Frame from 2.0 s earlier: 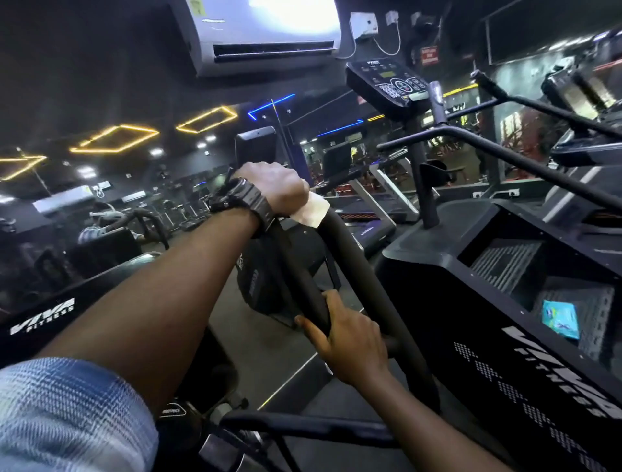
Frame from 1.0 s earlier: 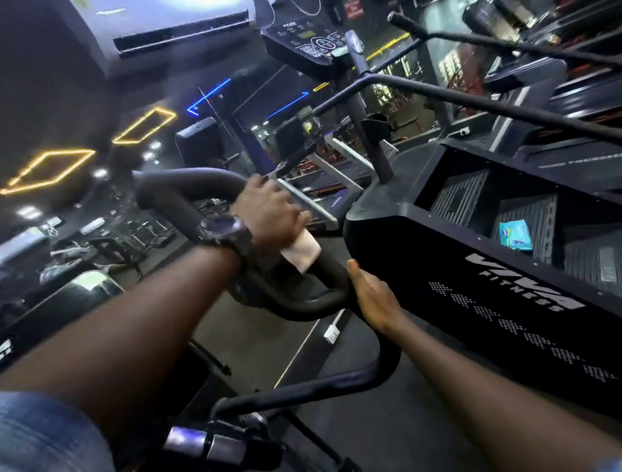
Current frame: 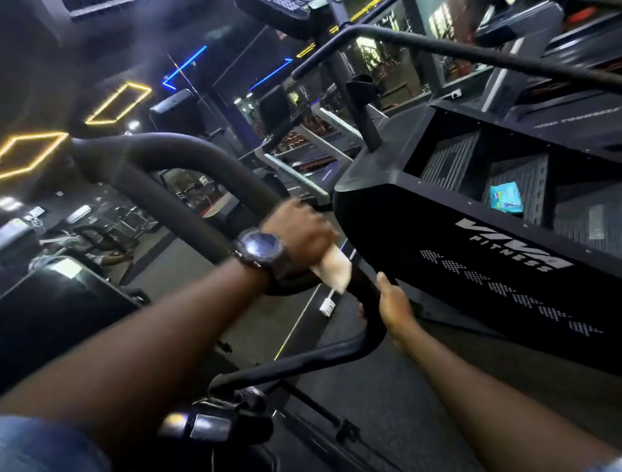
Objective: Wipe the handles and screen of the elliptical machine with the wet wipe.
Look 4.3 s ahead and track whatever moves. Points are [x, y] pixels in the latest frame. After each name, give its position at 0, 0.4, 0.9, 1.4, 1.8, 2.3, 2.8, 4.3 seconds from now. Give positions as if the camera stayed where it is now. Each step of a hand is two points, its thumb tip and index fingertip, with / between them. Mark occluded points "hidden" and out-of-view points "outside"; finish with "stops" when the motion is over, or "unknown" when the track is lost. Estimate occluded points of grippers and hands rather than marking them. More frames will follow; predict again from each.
white wet wipe: [333, 269] [192, 183] [186, 196] [315, 271] [252, 240] [296, 231] hidden [289, 261]
left hand: [336, 233]/[316, 239] [184, 134]/[179, 125] [170, 202]/[175, 184] [310, 280]/[296, 284] [249, 237]/[238, 251] [291, 224]/[310, 246] [207, 154]/[188, 161] [298, 283]/[297, 268]
right hand: [377, 272]/[359, 298] [381, 275]/[362, 300] [382, 274]/[361, 303] [352, 243]/[346, 273] [316, 211]/[314, 237] [319, 214]/[322, 251] [318, 215]/[325, 252] [321, 214]/[321, 246]

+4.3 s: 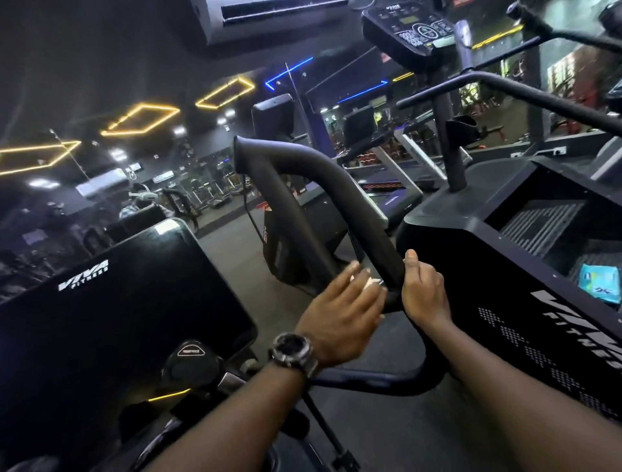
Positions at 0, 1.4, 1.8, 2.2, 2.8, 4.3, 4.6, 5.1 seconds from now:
white wet wipe: [369, 283] [297, 250] [403, 319] [414, 331] [399, 369] [335, 371] [296, 360] [263, 373]
left hand: [374, 306]/[374, 292] [305, 239]/[307, 236] [402, 307]/[419, 298] [414, 321]/[442, 327] [398, 364]/[401, 377] [328, 366]/[333, 367] [292, 356]/[301, 365] [265, 370]/[266, 361]
right hand: [410, 248]/[397, 276] [413, 253]/[404, 283] [413, 272]/[398, 296] [406, 265]/[392, 284] [411, 266]/[404, 265] [405, 279]/[403, 284] [409, 279]/[402, 282] [411, 280]/[404, 280]

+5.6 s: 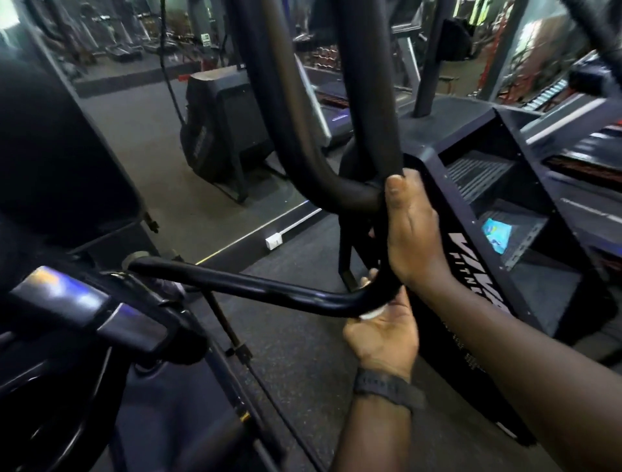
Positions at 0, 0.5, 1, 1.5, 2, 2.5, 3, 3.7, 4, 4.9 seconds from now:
white wet wipe: [372, 304] [401, 293] [432, 257] [424, 248] [416, 238] outside outside outside outside outside
left hand: [361, 295]/[369, 278] [374, 287]/[400, 263] [427, 238]/[448, 244] [385, 320]/[373, 303] [410, 236]/[394, 230] outside outside outside outside outside
right hand: [392, 177]/[380, 189] [386, 177]/[381, 204] [436, 263]/[408, 276] [429, 309]/[397, 301] [405, 278]/[372, 280] [404, 252]/[380, 270] [362, 80]/[371, 122] [346, 95]/[375, 120] [346, 94]/[377, 117] outside

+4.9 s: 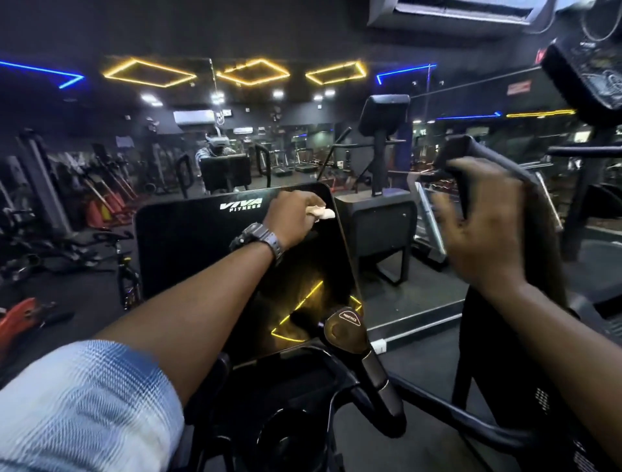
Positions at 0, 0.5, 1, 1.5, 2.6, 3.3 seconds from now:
white wet wipe: [322, 213] [327, 197] [343, 243] [354, 275] [357, 310] [350, 318]
left hand: [312, 214]/[323, 206] [314, 198]/[325, 183] [333, 241]/[350, 233] [342, 273]/[363, 263] [353, 302]/[371, 302] [343, 323]/[341, 323]
right hand: [442, 194]/[455, 170] [286, 287]/[303, 290] [289, 287]/[308, 302] [368, 267]/[356, 265] [385, 290]/[355, 295] [375, 285]/[351, 294]

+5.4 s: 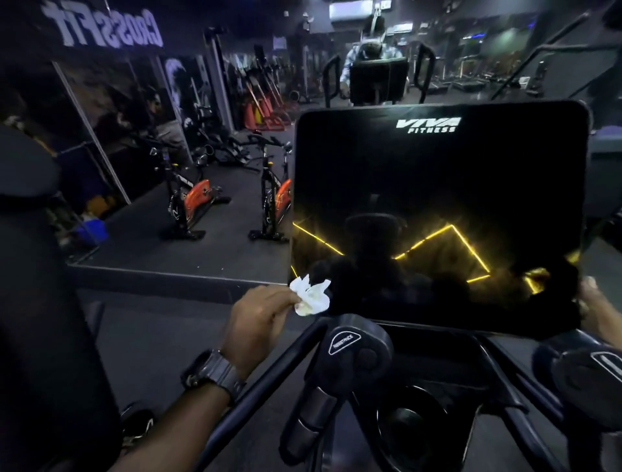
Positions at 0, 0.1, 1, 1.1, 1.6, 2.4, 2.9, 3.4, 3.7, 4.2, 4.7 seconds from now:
white wet wipe: hidden hidden hidden hidden hidden hidden [307, 177] [314, 171] [332, 216] [371, 203] [389, 196]

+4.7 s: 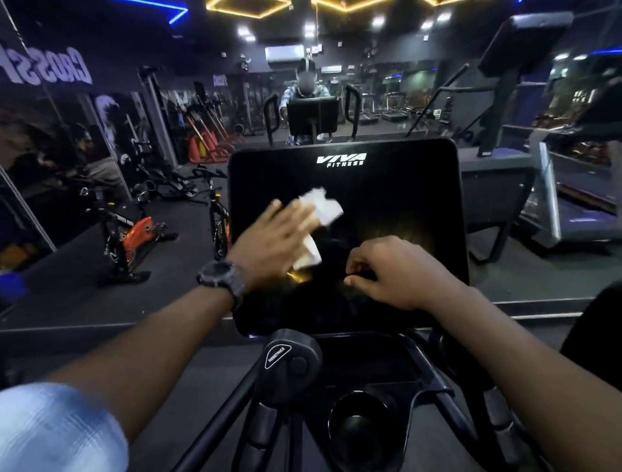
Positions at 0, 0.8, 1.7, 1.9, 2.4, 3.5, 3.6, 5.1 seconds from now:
white wet wipe: [316, 222] [380, 200] [446, 164] [465, 181] [322, 151] [249, 167] [250, 181] outside
left hand: [303, 245]/[313, 217] [365, 233]/[372, 196] [430, 189]/[440, 156] [438, 209]/[452, 179] [305, 169]/[312, 144] [236, 198]/[244, 167] [237, 208]/[249, 180] outside
right hand: [344, 279]/[348, 272] [385, 266]/[398, 262] [406, 251]/[414, 257] [415, 232]/[417, 232] [370, 246]/[379, 245] [301, 217]/[307, 200] [296, 214]/[302, 197] [12, 244]/[31, 259]

